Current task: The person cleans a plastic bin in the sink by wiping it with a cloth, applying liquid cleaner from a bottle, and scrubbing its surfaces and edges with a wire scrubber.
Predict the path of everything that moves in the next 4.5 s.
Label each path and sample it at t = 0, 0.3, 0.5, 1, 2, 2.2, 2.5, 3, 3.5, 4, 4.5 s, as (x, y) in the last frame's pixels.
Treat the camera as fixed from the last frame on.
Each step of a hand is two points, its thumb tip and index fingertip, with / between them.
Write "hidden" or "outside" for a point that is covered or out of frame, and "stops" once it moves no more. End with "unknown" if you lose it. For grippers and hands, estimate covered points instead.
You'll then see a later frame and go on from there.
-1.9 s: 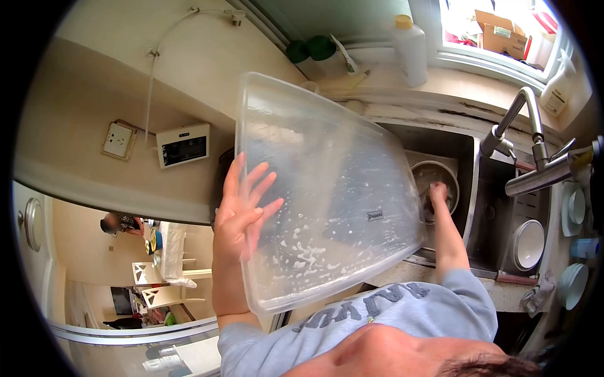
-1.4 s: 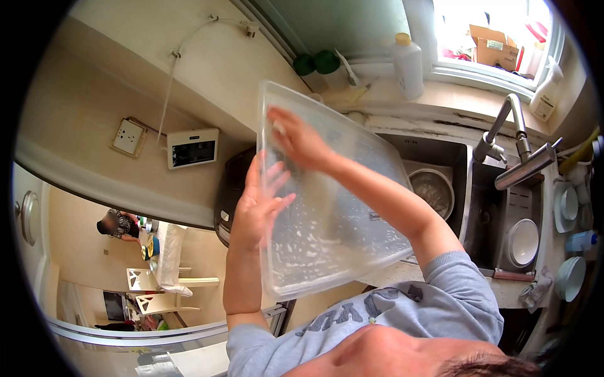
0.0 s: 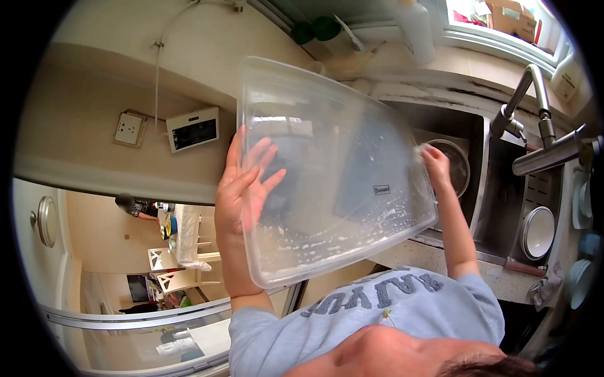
large clear plastic bin lid: (332, 174) (326, 181) (323, 183) (321, 183) (328, 178) (319, 182) (319, 184) (322, 186) (320, 181) (317, 183) (316, 183)
small white cloth: (420, 153) (269, 154) (255, 130) (265, 216) (440, 177) (370, 176) (267, 234) (291, 253) (437, 193) (418, 163) (261, 244)
left hand: (255, 166)/(244, 129) (241, 158)/(244, 130) (240, 162)/(243, 136) (237, 160)/(239, 138) (239, 156)/(241, 130) (242, 151)/(243, 128) (244, 153)/(244, 131) (248, 152)/(249, 128) (244, 154)/(245, 131) (245, 158)/(244, 131) (243, 159)/(243, 137)
right hand: (422, 152)/(422, 147) (278, 152)/(278, 140) (256, 133)/(253, 124) (279, 243)/(265, 237) (438, 175)/(439, 175) (382, 177)/(376, 170) (281, 250)/(266, 240) (311, 262)/(298, 263) (438, 186)/(437, 185) (420, 172)/(419, 161) (272, 260)/(262, 257)

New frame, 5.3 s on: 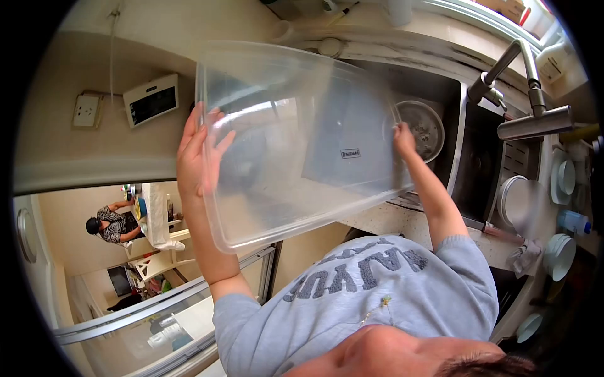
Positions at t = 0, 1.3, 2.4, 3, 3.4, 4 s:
large clear plastic bin lid: (300, 141) (307, 136) (304, 126) (317, 113) (316, 103) (326, 116)
small white cloth: (396, 128) hidden (402, 118) (306, 84) (302, 30) (410, 122)
left hand: (203, 126)/(204, 106) (209, 102)/(213, 72) (215, 110)/(206, 76) (227, 112)/(214, 69) (234, 119)/(219, 66) (233, 132)/(213, 77)
right hand: (394, 125)/(396, 124) (410, 161)/(410, 158) (407, 123)/(410, 118) (324, 99)/(317, 86) (312, 40)/(305, 29) (416, 124)/(416, 122)

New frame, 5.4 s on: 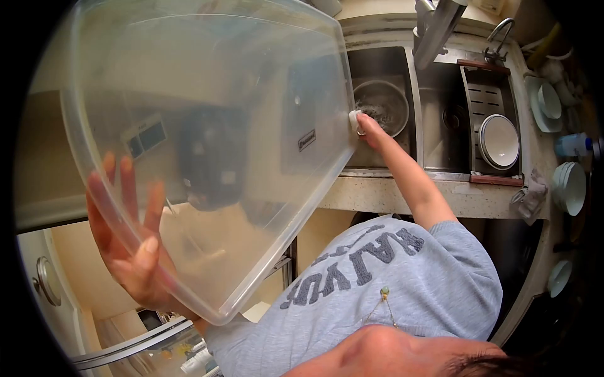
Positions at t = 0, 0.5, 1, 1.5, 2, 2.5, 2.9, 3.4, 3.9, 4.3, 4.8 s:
large clear plastic bin lid: (222, 141) (230, 144) (302, 155) (351, 149) (342, 146) (326, 153) (322, 153) (315, 155) (317, 155) (308, 155) (316, 155)
small white cloth: (355, 121) (373, 97) (441, 126) (459, 164) (380, 146) stops
steel wire scrubber: hidden hidden hidden hidden hidden hidden hidden hidden (301, 119) (300, 153) (281, 128)
left hand: (148, 242)/(96, 168) (155, 237)/(125, 219) (218, 200)/(210, 192) (265, 168)/(258, 161) (272, 176)/(265, 170) (275, 197)/(267, 190) (276, 199)/(267, 192) (276, 197)/(268, 190) (279, 172)/(272, 165) (280, 164)/(272, 152) (281, 165)/(275, 153)
right hand: (354, 114)/(349, 116) (375, 90)/(369, 93) (442, 121)/(441, 124) (460, 156)/(462, 163) (368, 108)/(380, 107) (376, 100)/(380, 97) (368, 107)/(372, 107) (368, 94)/(367, 98) (305, 110)/(305, 105) (295, 157)/(298, 140) (284, 132)/(279, 123)

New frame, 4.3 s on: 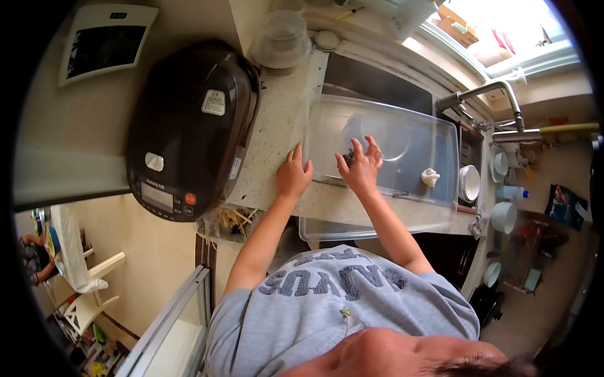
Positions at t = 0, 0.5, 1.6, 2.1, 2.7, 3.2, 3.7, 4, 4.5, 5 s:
steel wire scrubber: (350, 157) (336, 120) (361, 115) (316, 110) (315, 113) (315, 113) (333, 143) (341, 154) (342, 168) (345, 181)
left hand: (309, 162)/(299, 145) (309, 164)/(300, 146) (308, 165)/(299, 147) (308, 165)/(300, 146) (307, 166)/(299, 146) (308, 164)/(300, 145) (310, 162)/(300, 145) (330, 151)/(333, 146) (342, 169)/(331, 154) (343, 197)/(343, 173)
right hand: (339, 160)/(354, 143) (335, 127)/(337, 115) (365, 118)/(365, 111) (316, 117)/(314, 107) (316, 121)/(316, 109) (316, 121)/(316, 112) (333, 131)/(333, 130) (344, 142)/(339, 141) (403, 50)/(429, 43) (401, 10)/(422, 8)

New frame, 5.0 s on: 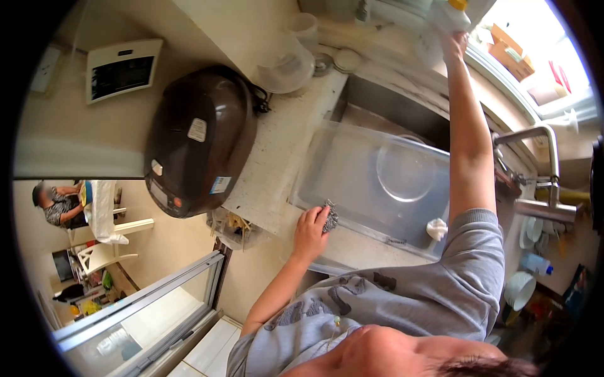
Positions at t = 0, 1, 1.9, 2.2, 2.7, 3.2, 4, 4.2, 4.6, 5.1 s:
steel wire scrubber: (327, 217) hidden (322, 224) (322, 224) (323, 219) (331, 217) (329, 214) (329, 214) (330, 214) (333, 239)
white cleaner bottle: (440, 34) (377, 305) (380, 297) (371, 291) (365, 286) (374, 288) (373, 278) (371, 277) (368, 275) (369, 267)
yellow bottle cap: (458, 4) (355, 299) (324, 249) (282, 185) stops
left hand: (326, 231)/(327, 208) (365, 271)/(360, 266) (330, 241)/(326, 244) (290, 192)/(282, 176) (320, 229)/(318, 204) (320, 229)/(329, 220) (329, 229)/(321, 208) (329, 229)/(321, 209) (329, 229)/(321, 209) (331, 253)/(327, 232)
right hand: (429, 25)/(457, 24) (363, 294)/(393, 274) (375, 286)/(399, 266) (374, 288)/(399, 263) (373, 282)/(394, 257) (388, 273)/(398, 262) (391, 267)/(391, 251) (390, 266)/(390, 250) (391, 266)/(391, 249) (392, 262)/(393, 242)

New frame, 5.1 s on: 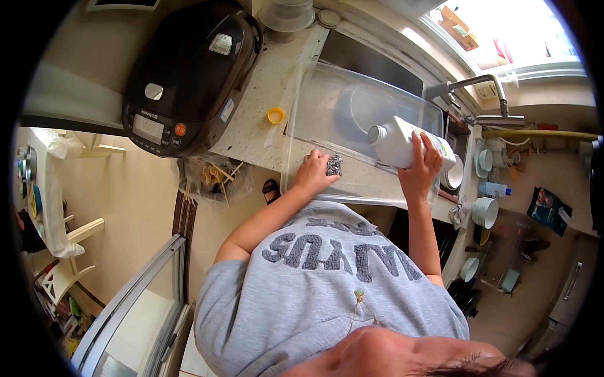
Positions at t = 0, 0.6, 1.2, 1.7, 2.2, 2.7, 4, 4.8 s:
white cleaner bottle: (410, 145) (414, 140) (415, 138) (411, 137) (406, 136) (382, 147) (404, 144) (403, 140)
yellow bottle cap: (276, 115) (277, 115) (277, 115) (278, 115) (293, 117) (362, 132) (391, 125) (394, 131)
left hand: (336, 177)/(328, 158) (291, 132)/(278, 115) (280, 123)/(266, 110) (280, 123)/(269, 113) (297, 125)/(287, 113) (367, 144)/(374, 117) (399, 141)/(419, 116) (407, 147)/(417, 120)

